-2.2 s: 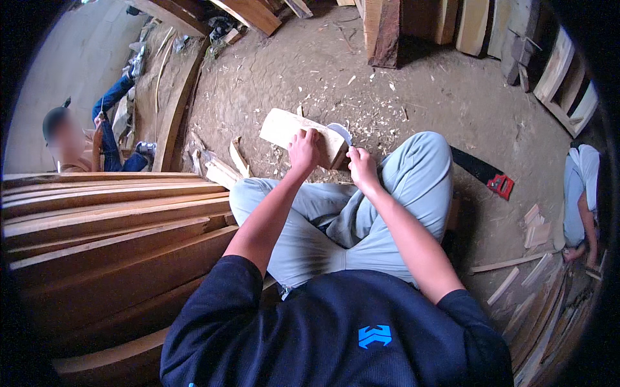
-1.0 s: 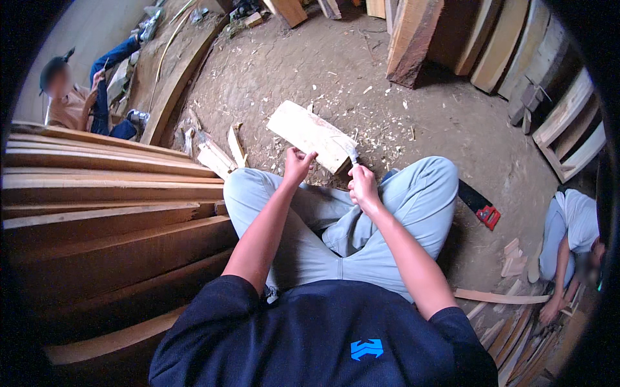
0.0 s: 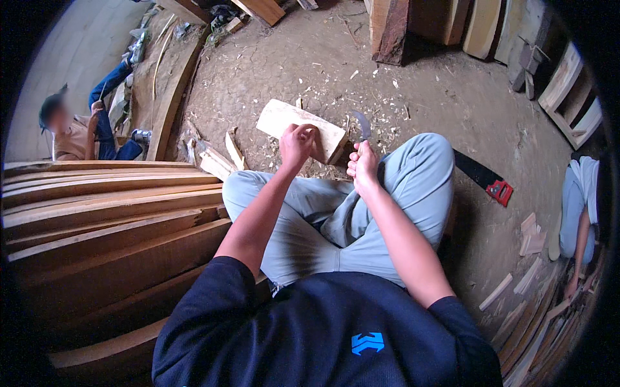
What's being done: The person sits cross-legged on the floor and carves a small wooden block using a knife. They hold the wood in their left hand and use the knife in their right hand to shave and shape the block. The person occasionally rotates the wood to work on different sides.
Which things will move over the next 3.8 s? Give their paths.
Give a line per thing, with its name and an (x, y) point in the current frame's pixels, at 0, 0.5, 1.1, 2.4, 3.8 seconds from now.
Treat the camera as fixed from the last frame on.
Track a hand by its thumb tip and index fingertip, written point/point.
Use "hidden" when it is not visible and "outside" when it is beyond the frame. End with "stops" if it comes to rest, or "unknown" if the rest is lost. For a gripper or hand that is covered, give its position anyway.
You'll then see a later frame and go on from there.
curved-blade knife: (364, 129) (359, 129) (333, 136) (328, 127) (337, 133)
left hand: (313, 134)/(312, 127) (316, 128)/(311, 125) (275, 136)/(274, 138) (328, 155)/(326, 151) (334, 149)/(330, 151)
right hand: (366, 140)/(355, 146) (362, 140)/(352, 147) (340, 156)/(347, 148) (338, 143)/(340, 140) (354, 144)/(364, 144)

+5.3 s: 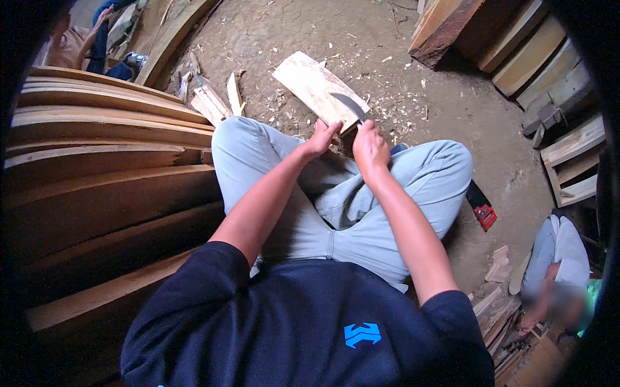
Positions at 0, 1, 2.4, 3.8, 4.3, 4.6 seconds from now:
curved-blade knife: (353, 106) (357, 108) (331, 112) (332, 105) (327, 94) (334, 92)
right hand: (363, 125)/(371, 131) (365, 125)/(374, 130) (347, 126)/(361, 127) (343, 121)/(356, 125) (339, 106)/(358, 110) (349, 97)/(358, 93)

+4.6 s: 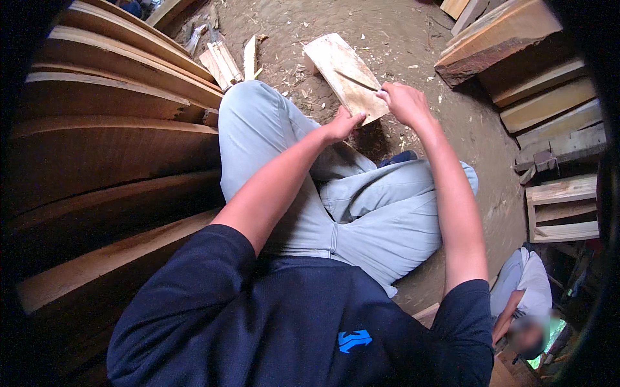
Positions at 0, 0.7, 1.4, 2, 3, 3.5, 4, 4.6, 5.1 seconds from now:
pale wooden block: (346, 77) (348, 79) (346, 79) (348, 80) (358, 82) (378, 99) (366, 96) stops
curved-blade knife: (363, 84) (361, 86) (357, 88) (393, 83) (441, 75) (435, 70) (386, 100) stops
left hand: (365, 113)/(358, 108) (368, 117)/(352, 106) (367, 117)/(359, 108) (345, 87)/(331, 89) (360, 94)/(348, 79) (363, 88)/(363, 80) (339, 102)/(317, 86) (342, 101)/(323, 88) (346, 110)/(330, 88)
right hand: (379, 93)/(386, 92) (382, 89)/(385, 88) (375, 88)/(382, 95) (404, 100)/(399, 108) (435, 88)/(434, 91) (430, 89)/(429, 90) (397, 111)/(399, 121) stops

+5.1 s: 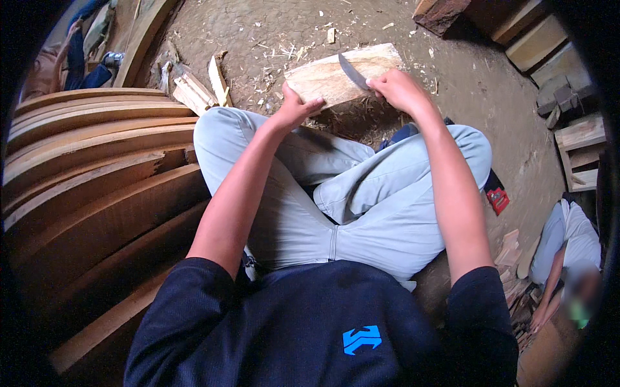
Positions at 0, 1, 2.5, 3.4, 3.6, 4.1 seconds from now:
curved-blade knife: (356, 75) (376, 39) (374, 50) (374, 51) (374, 49) (346, 58)
left hand: (324, 99)/(303, 81) (332, 63)/(318, 51) (323, 52)/(318, 53) (323, 44)/(322, 43) (304, 35)/(298, 36) (317, 84)/(278, 70)
right hand: (371, 83)/(382, 94) (379, 50)/(386, 67) (387, 68)/(390, 68) (386, 69)/(391, 68) (386, 69)/(388, 68) (369, 71)/(365, 64)

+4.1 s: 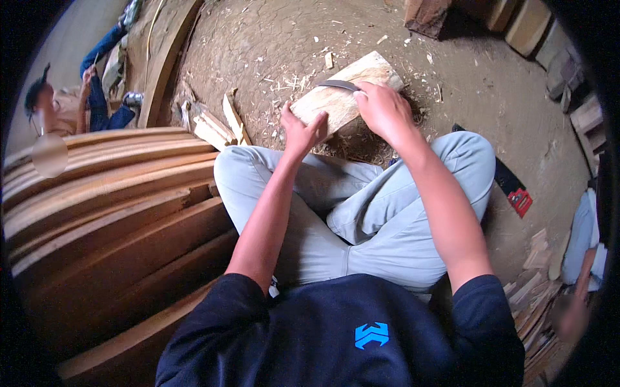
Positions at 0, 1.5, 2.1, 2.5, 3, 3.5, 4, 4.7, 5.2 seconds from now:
curved-blade knife: (343, 85) (343, 87) (345, 88) (344, 76) (342, 87) (349, 87) (350, 82) (351, 83) (357, 81)
left hand: (324, 112)/(287, 102) (310, 106)/(294, 106) stops
right hand: (366, 94)/(363, 87) (361, 108)/(364, 104) (359, 102)/(366, 105) (358, 91)/(363, 91) (358, 104)/(362, 102) (367, 107)/(371, 104) (367, 99)/(371, 98) (369, 102)/(374, 100) (373, 96)/(376, 96)

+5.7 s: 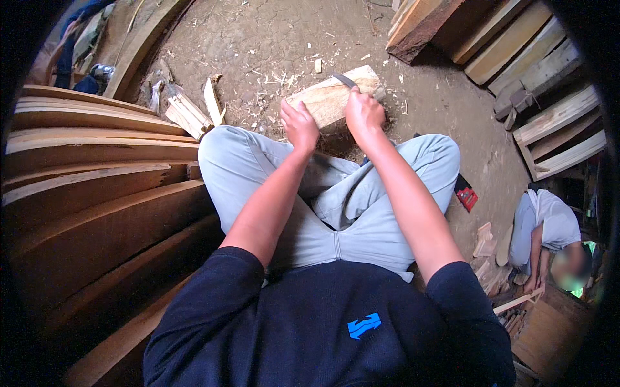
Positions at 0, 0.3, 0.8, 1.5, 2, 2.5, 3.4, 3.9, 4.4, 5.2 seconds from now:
curved-blade knife: (347, 81) (348, 80) (348, 84) (355, 85) (356, 78) (366, 74) (359, 77) (362, 76) (359, 84) (362, 76)
right hand: (356, 97)/(358, 96) (359, 96)/(361, 95) (361, 101)/(362, 100) (368, 101)/(368, 101) (362, 93)/(363, 92) (364, 88)/(366, 88) (367, 93)/(370, 90) (366, 93)/(368, 90) (369, 106)/(370, 97) (368, 97)/(371, 88)

